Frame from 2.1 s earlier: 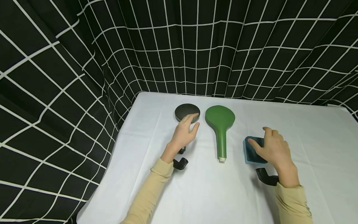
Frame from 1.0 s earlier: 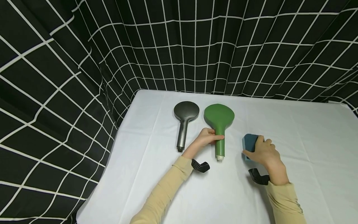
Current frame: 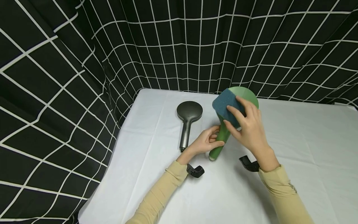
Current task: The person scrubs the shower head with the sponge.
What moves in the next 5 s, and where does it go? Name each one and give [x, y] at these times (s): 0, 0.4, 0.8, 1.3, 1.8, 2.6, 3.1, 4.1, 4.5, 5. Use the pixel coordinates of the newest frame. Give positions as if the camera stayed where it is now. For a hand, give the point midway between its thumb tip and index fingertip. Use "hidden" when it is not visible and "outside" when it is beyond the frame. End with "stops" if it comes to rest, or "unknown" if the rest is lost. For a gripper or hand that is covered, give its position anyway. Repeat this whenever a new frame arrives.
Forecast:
green shower head: [225, 128] [232, 118] [236, 106] [231, 117] [225, 120] [225, 117] [225, 115] [228, 99] [222, 110] [221, 111]
blue sponge: [228, 107] [254, 88] [216, 116] [254, 87] [231, 101] [235, 101] [239, 102] [223, 116] [257, 92] [246, 100]
left hand: [228, 136] [230, 137] [229, 135] [229, 135] [227, 134] [226, 132] [225, 132] [222, 129] [222, 129] [222, 132]
right hand: [232, 114] [252, 93] [223, 123] [252, 94] [235, 110] [238, 110] [242, 113] [230, 124] [255, 103] [248, 111]

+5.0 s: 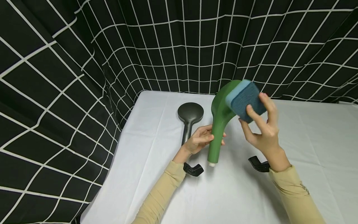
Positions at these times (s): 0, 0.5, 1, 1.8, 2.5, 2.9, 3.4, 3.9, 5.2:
green shower head: [222, 113] [228, 95] [223, 109] [225, 109] [231, 115] [231, 114] [229, 117] [231, 117] [223, 120]
blue sponge: [246, 101] [228, 115] [256, 92] [262, 89] [263, 90] [267, 100] [250, 96] [269, 95] [239, 106]
left hand: [223, 134] [223, 133] [222, 130] [217, 125] [217, 127] [218, 127] [218, 126] [219, 126] [215, 123]
right hand: [248, 113] [238, 123] [261, 98] [272, 94] [273, 91] [279, 98] [258, 100] [275, 95] [239, 115]

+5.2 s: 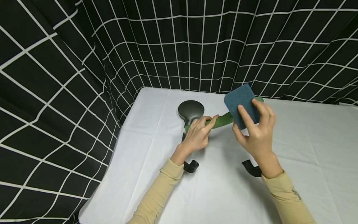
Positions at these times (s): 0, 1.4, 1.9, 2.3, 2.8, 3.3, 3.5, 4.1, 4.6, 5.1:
green shower head: [225, 119] [225, 107] [231, 109] [218, 100] [229, 114] [222, 120] [228, 114] [224, 111] [221, 120] [228, 113]
blue sponge: [242, 106] [273, 102] [265, 101] [229, 110] [254, 85] [231, 100] [251, 89] [245, 100] [232, 101] [252, 95]
left hand: [217, 122] [216, 123] [224, 126] [223, 125] [226, 128] [225, 129] [225, 129] [222, 125] stops
right hand: [242, 114] [268, 108] [266, 110] [230, 120] [247, 95] [233, 108] [249, 98] [244, 108] [234, 108] [249, 104]

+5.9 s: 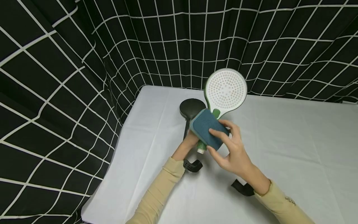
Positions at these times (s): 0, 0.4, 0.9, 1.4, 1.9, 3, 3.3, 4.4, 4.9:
green shower head: [222, 102] [226, 93] [222, 97] [217, 100] [220, 95] [214, 98] [209, 101] stops
blue sponge: [209, 129] [218, 116] [211, 133] [209, 140] [227, 116] [227, 116] [214, 133] [199, 149] [223, 107]
right hand: [213, 140] [220, 128] [217, 145] [215, 152] [229, 128] [227, 129] [219, 145] [207, 159] [226, 118]

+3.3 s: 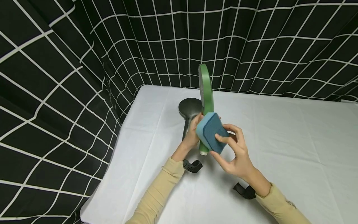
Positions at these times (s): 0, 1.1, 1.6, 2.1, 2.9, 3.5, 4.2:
green shower head: [208, 101] [210, 101] [208, 102] [214, 103] [212, 103] [214, 102] [215, 94]
blue sponge: [212, 133] [198, 148] [221, 106] [210, 128] [201, 140] [210, 125] [222, 113]
right hand: [217, 144] [206, 159] [224, 117] [216, 140] [209, 150] [216, 137] [225, 125]

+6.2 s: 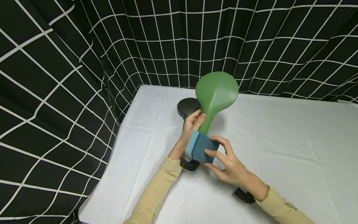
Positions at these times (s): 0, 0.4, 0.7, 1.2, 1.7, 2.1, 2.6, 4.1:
green shower head: [213, 103] [219, 110] [222, 116] [223, 121] [223, 122] [223, 122] [219, 123] [219, 123]
blue sponge: [202, 147] [233, 128] [244, 133] [240, 138] [240, 138] [240, 138] [240, 138] [230, 114]
metallic gray shower head: [187, 114] [187, 114] [187, 114] [187, 114] [187, 114] [187, 114] [188, 116] [204, 103]
left hand: [210, 112] [219, 117] [224, 122] [227, 126] [227, 127] [222, 131] [191, 115] [208, 121]
right hand: [209, 158] [237, 136] [249, 137] [243, 142] [242, 143] [241, 143] [242, 139] [233, 121]

